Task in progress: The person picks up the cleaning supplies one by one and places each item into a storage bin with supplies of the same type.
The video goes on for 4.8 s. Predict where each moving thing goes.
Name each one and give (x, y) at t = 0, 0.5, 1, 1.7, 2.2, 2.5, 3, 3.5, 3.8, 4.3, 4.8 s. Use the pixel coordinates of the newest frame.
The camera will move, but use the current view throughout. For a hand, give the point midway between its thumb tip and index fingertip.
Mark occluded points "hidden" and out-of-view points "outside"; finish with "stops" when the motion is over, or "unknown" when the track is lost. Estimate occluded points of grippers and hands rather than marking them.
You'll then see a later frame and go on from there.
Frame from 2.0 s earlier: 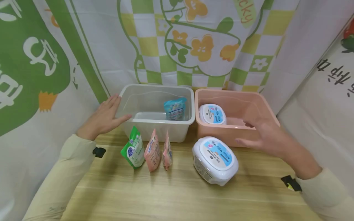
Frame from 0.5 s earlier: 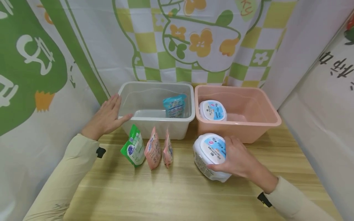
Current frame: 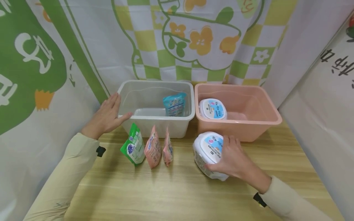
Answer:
white plastic tub with blue label: (213, 155) (213, 156) (212, 157) (215, 157) (217, 155) (218, 151) (224, 137) (232, 116) (238, 106) (246, 96) (248, 93)
right hand: (209, 150) (209, 150) (208, 151) (211, 151) (212, 147) (212, 143) (218, 131) (221, 108) (230, 103) (236, 92) (235, 86)

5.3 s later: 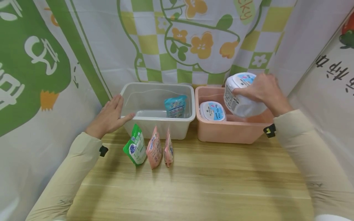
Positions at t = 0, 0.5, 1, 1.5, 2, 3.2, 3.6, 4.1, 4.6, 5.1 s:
white plastic tub with blue label: (246, 95) (247, 99) (246, 105) (243, 107) (242, 108) (240, 111) stops
right hand: (237, 90) (238, 95) (238, 99) (237, 101) (233, 109) (232, 113) (230, 112) stops

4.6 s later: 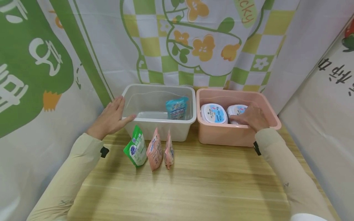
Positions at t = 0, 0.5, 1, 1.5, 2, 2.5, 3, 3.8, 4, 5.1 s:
right hand: (229, 114) (229, 115) (234, 113) (235, 106) (247, 109) (251, 113) stops

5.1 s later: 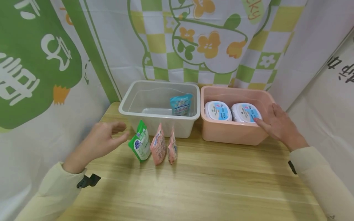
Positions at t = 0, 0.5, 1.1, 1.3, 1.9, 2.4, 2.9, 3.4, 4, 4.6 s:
green and white refill pouch: (141, 142) (141, 142) (141, 142) (141, 142) (141, 141) (137, 141) (134, 136) (133, 127) (128, 110) (134, 90)
left hand: (125, 131) (129, 138) (133, 140) (133, 140) (133, 138) (130, 135) (128, 130) (125, 120) (119, 102) (125, 79)

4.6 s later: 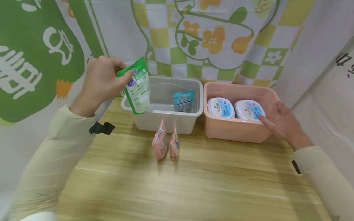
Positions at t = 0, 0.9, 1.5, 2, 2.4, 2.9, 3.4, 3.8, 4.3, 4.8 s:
green and white refill pouch: (137, 86) (148, 73) (147, 80) (152, 87) (155, 92) (159, 96) (158, 96) (155, 96) stops
left hand: (127, 74) (138, 62) (139, 68) (145, 76) (149, 81) (151, 86) (151, 87) (149, 87) (145, 87) (145, 83)

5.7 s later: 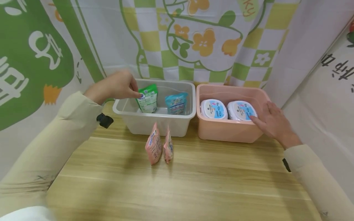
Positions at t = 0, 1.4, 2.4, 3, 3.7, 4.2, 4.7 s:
pink refill pouch: (154, 145) (154, 145) (154, 145) (152, 145) (148, 141) (143, 137) (139, 132)
left hand: (135, 97) (143, 132) (146, 141) (145, 138) (142, 134) (138, 129) (134, 124)

